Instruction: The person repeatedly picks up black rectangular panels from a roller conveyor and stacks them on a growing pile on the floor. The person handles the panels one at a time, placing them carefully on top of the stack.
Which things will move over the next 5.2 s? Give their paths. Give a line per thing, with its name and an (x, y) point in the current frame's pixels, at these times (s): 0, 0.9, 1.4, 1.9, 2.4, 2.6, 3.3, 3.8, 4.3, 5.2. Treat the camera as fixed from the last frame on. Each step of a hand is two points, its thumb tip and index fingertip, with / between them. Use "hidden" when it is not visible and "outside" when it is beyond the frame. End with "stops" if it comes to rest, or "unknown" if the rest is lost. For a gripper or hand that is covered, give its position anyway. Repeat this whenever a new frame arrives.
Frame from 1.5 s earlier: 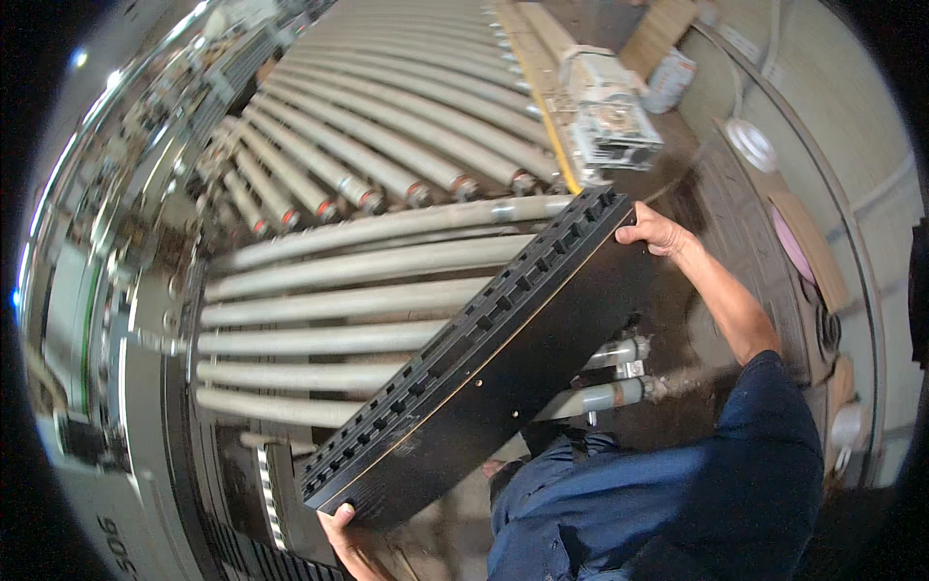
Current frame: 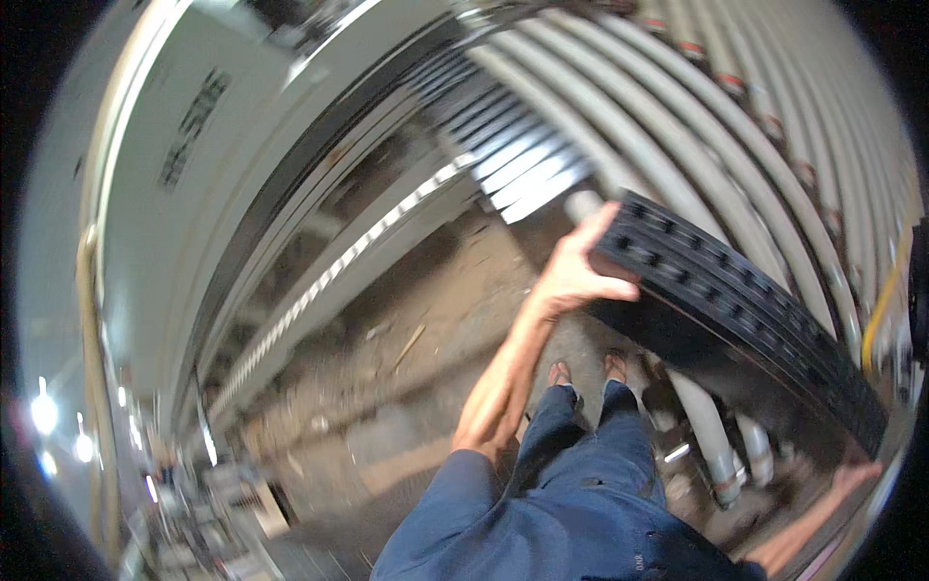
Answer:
bundle of black grooved panels: (740, 341) (358, 571) outside outside outside outside outside stops
left hand: (635, 295)/(622, 218) outside outside unknown

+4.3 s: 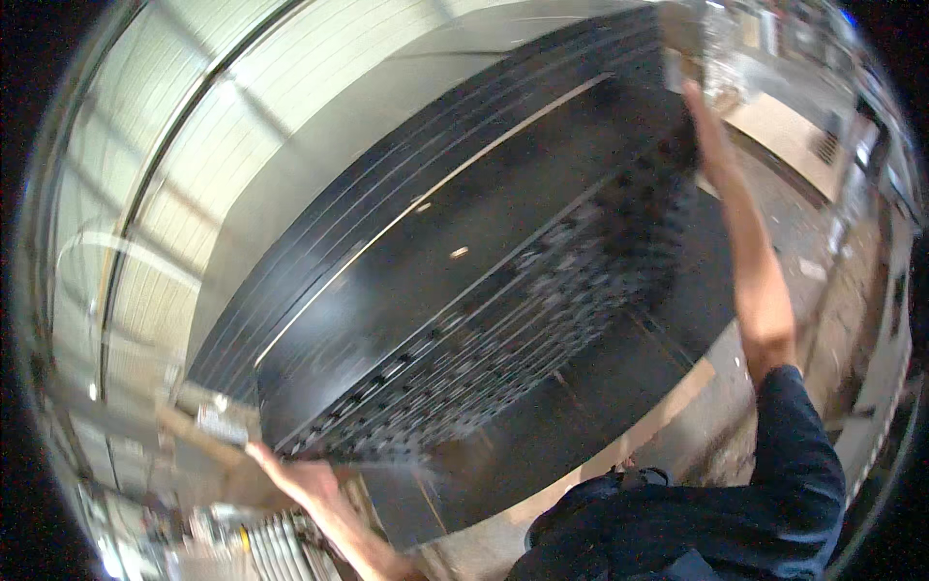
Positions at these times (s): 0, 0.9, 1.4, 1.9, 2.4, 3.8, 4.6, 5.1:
bundle of black grooved panels: (457, 261) (472, 226) (468, 230) (466, 218) (465, 218) (449, 235) stops
left hand: (245, 446)/(257, 417) (253, 427)/(253, 402) (268, 416)/(284, 397) (252, 420)/(288, 379) (256, 412)/(292, 373) (280, 433)/(294, 408) (282, 458)/(285, 439) (388, 439)/(391, 427)
right hand: (693, 84)/(674, 84) (716, 69)/(699, 75) (691, 81)/(674, 90) (694, 78)/(662, 87) (708, 72)/(669, 83) (700, 132)/(679, 135) (714, 124)/(722, 106) (609, 355)/(611, 316)

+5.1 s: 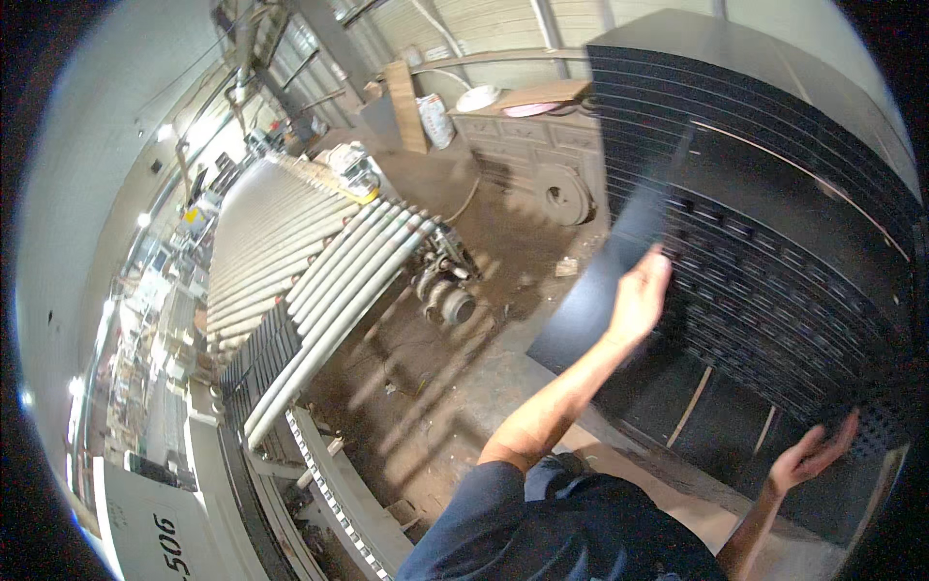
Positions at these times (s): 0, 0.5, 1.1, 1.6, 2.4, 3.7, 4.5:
black grooved wood-grain panel: (264, 366) (264, 366) (260, 350) (273, 344) (276, 349) (330, 268) (332, 271)
black grooved wood-grain panel: (250, 343) (250, 343) (250, 343) (257, 333) (315, 276) (334, 276) (333, 275)
left hand: (662, 261)/(663, 257) (468, 296)/(468, 291) (318, 335)/(304, 339) (341, 339)/(331, 336) (315, 362)/(308, 368) (389, 312)/(354, 305) (374, 322)/(352, 311)
right hand: (826, 431)/(854, 413) (493, 298)/(491, 274) (325, 296)/(319, 291) (299, 317)/(291, 313) (377, 299)/(376, 283) (359, 250)/(358, 242) (400, 292)/(376, 267)

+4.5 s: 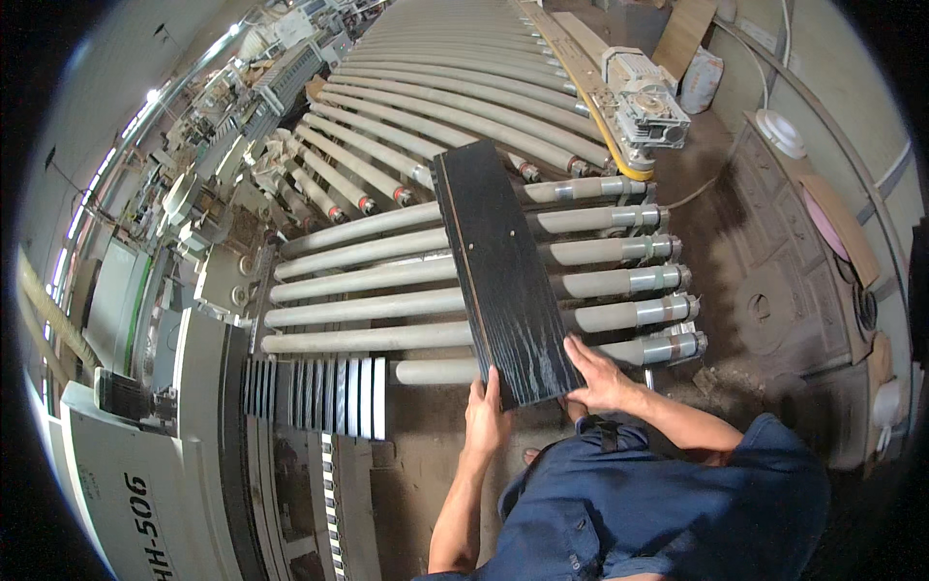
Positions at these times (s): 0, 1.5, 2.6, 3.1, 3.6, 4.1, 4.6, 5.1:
black grooved wood-grain panel: (501, 269) (510, 266) (532, 369) stops
black grooved wood-grain panel: (315, 395) (315, 395) (301, 333) (338, 389) (454, 291) (514, 255) (510, 253) (499, 256)
left hand: (509, 409)/(491, 367) (495, 416)/(489, 377) (474, 451)/(461, 444) (425, 475)/(412, 454) (481, 444)/(468, 409) (500, 410)/(529, 417) (496, 407)/(489, 373) (497, 406)/(485, 367)
right hand: (572, 399)/(571, 336) (568, 406)/(570, 369) (405, 334)/(400, 324) (439, 445)/(434, 438) (498, 293)/(519, 261) (537, 281)/(557, 251) (540, 278)/(555, 250) (537, 270)/(549, 248)

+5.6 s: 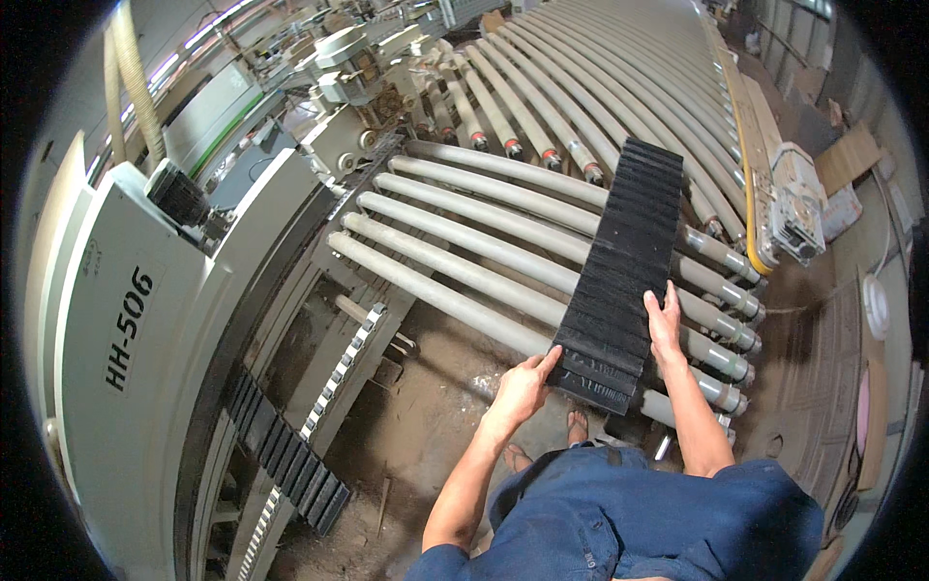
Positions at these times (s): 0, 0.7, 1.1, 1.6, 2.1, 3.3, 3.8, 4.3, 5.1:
black grooved wood-grain panel: (591, 378) (591, 378) (591, 378) (591, 378) (591, 378) hidden hidden hidden (619, 274)
black grooved wood-grain panel: (624, 273) (632, 248) (632, 248) (632, 248) (632, 248) (632, 248) (632, 248) (629, 257) (625, 269)
black grooved wood-grain panel: (286, 453) (286, 453) (286, 453) (311, 343) (363, 267) (429, 309) (605, 315) (767, 269) (661, 242)
left hand: (548, 392)/(557, 348) (498, 457)/(482, 445) (494, 478)/(479, 471) (494, 480)/(479, 475) (493, 471)/(480, 466) (469, 421)/(461, 407) (510, 453)/(501, 394) (538, 374)/(531, 354) (567, 389)/(563, 378)
right hand: (648, 292)/(665, 277) (526, 284)/(536, 244) (431, 372)/(413, 339) (446, 351)/(426, 321) (481, 296)/(461, 265) (450, 333)/(465, 297) (571, 268)/(566, 261) (653, 256)/(642, 250) (684, 272)/(694, 258)

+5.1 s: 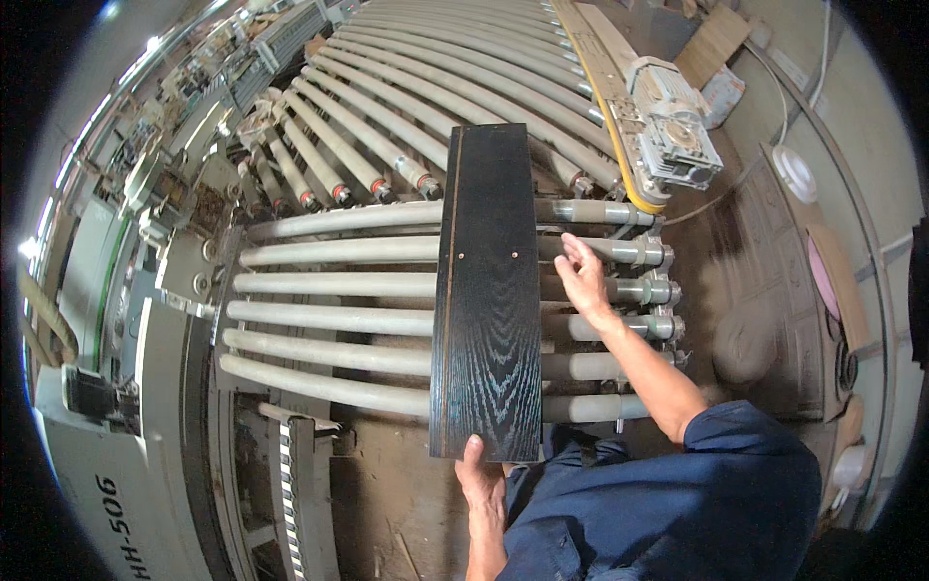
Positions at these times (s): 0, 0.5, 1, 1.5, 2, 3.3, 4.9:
black grooved wood-grain panel: (486, 293) (464, 373) (477, 402) (525, 321) (546, 331) (493, 386) outside
black grooved wood-grain panel: (486, 296) (456, 375) (468, 403) (536, 314) (567, 320) (467, 418) outside
black grooved wood-grain panel: (488, 289) (462, 369) (475, 402) (540, 335) (569, 343) (506, 391) outside
black grooved wood-grain panel: (489, 285) (458, 366) (478, 403) (568, 359) (587, 355) (478, 486) outside
left hand: (477, 440)/(474, 421) (428, 544)/(427, 524) (412, 570)/(399, 552) (360, 464)/(338, 424) (378, 450)/(349, 420) (424, 575)/(368, 544) outside
right hand: (559, 259)/(566, 236) (505, 203)/(521, 174) (498, 251)/(512, 265) (708, 266)/(695, 229) (717, 299)/(706, 258) (600, 199)/(585, 206) unknown

